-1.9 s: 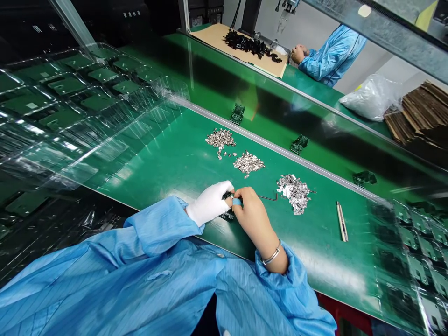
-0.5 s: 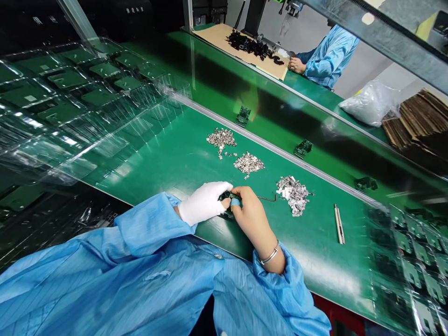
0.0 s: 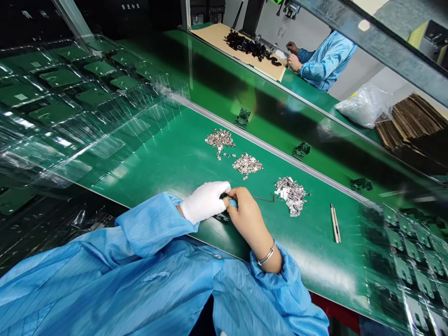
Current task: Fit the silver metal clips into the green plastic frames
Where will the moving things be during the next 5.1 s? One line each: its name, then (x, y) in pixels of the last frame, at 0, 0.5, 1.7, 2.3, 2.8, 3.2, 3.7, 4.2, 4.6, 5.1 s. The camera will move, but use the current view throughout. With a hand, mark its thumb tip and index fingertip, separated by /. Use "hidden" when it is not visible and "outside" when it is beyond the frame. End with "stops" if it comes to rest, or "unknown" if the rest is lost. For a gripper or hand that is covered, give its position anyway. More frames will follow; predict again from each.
green plastic frame: (224, 207) (222, 205) (231, 203) (226, 211) (234, 199) (228, 200) (229, 201) (229, 200) (230, 197) (236, 197)
left hand: (224, 199)/(228, 198) (222, 184)/(223, 187) (231, 209)/(237, 191) (228, 199)/(226, 202) (228, 207)/(232, 186) (220, 207)/(225, 187) (218, 207)/(225, 188) (219, 208)/(225, 188) (222, 205)/(227, 186) (227, 208)/(231, 180)
right hand: (234, 203)/(228, 197) (251, 181)/(244, 180) (244, 203)/(237, 199) (237, 207)/(230, 204) (251, 200)/(243, 197) (255, 202)/(248, 200) (248, 208)/(239, 204) (247, 211)/(239, 207) (249, 203)/(242, 199) (234, 213)/(231, 209)

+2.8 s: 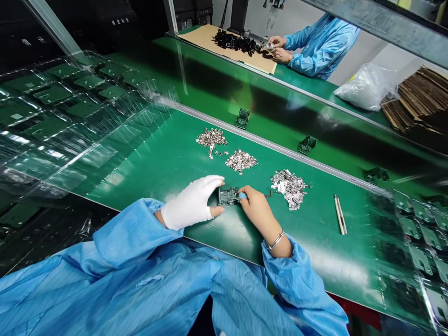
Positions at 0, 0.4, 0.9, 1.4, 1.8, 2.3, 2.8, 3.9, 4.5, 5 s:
left hand: (221, 204)/(224, 183) (214, 205)/(218, 185) (212, 205)/(218, 185) (213, 206)/(218, 186) (215, 202)/(219, 183) (220, 205)/(222, 177) (218, 201)/(221, 176) (226, 191)/(232, 190) (226, 194)/(232, 193) (229, 192)/(231, 195)
right hand: (245, 196)/(238, 193) (250, 198)/(243, 196) (244, 204)/(234, 201) (243, 208)/(234, 204) (245, 199)/(237, 195) (227, 210)/(224, 206) (280, 192)/(275, 191) (238, 196)/(235, 195) (235, 196)/(232, 197) (235, 199)/(232, 196)

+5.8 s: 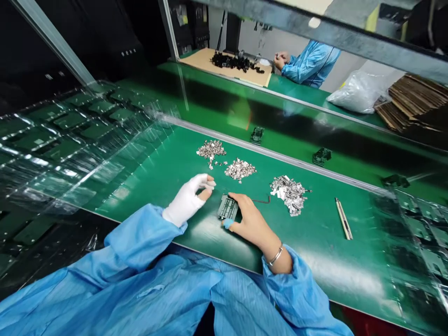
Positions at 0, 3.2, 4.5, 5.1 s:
green plastic frame: (227, 209) (219, 122) stops
green plastic frame: hidden (23, 126) (226, 207) (226, 207)
left hand: (212, 189)/(212, 181) outside/(52, 123) (211, 157)/(214, 158) (218, 161)/(217, 164)
right hand: (226, 223)/(229, 196) (234, 208)/(229, 200) (233, 214)/(233, 191) (245, 207)/(241, 192)

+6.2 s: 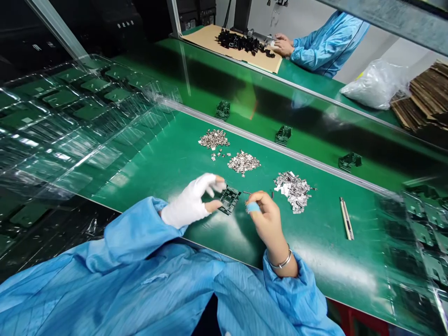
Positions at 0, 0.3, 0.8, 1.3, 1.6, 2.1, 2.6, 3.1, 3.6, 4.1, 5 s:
green plastic frame: (228, 200) (229, 199) (232, 206) (233, 208) (234, 210) (232, 207) (234, 206) (235, 208) (229, 206) (223, 208) (221, 214)
left hand: (224, 205)/(225, 185) (230, 207)/(235, 186) (234, 214)/(238, 195) (236, 216)/(240, 195) (237, 218)/(241, 197) (231, 205)/(241, 195) (233, 202)/(242, 196) (235, 203)/(240, 196) (230, 204)/(235, 195) (223, 199)/(226, 196) (233, 197)/(228, 204)
right hand: (248, 205)/(247, 207) (252, 199)/(250, 199) (245, 207)/(241, 206) (246, 207)/(242, 206) (247, 207)/(243, 206) (244, 209)/(241, 207) (244, 207)/(240, 206) (243, 207)/(239, 206) (241, 209)/(234, 200) (235, 199)/(228, 195) (236, 202)/(229, 201)

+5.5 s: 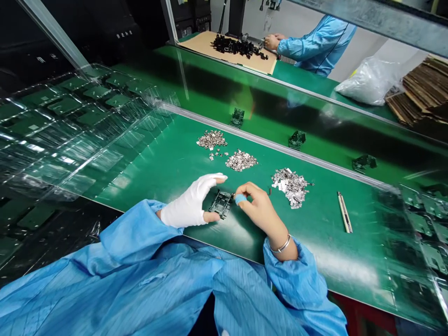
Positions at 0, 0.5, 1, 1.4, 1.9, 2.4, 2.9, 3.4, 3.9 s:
green plastic frame: (221, 203) (224, 201) (220, 207) (219, 211) (224, 196) (224, 198) (224, 198) stops
left hand: (224, 214)/(227, 190) (226, 207)/(230, 190) (223, 198)/(226, 198) (222, 198)/(221, 202) (218, 206)/(222, 183) (214, 206)/(219, 186) (214, 208)/(220, 186) (218, 204)/(221, 185) (224, 204)/(224, 182)
right hand: (240, 200)/(236, 200) (240, 201)/(234, 200) (235, 204)/(227, 201) (232, 205)/(225, 203) (251, 193)/(245, 189) (246, 203)/(235, 200) (247, 206)/(237, 202) (244, 197)/(237, 195) (243, 202)/(236, 197)

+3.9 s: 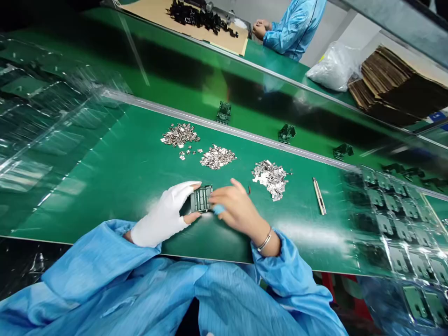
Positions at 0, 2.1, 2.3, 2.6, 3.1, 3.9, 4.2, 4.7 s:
green plastic frame: (202, 199) hidden (211, 206) (207, 207) stops

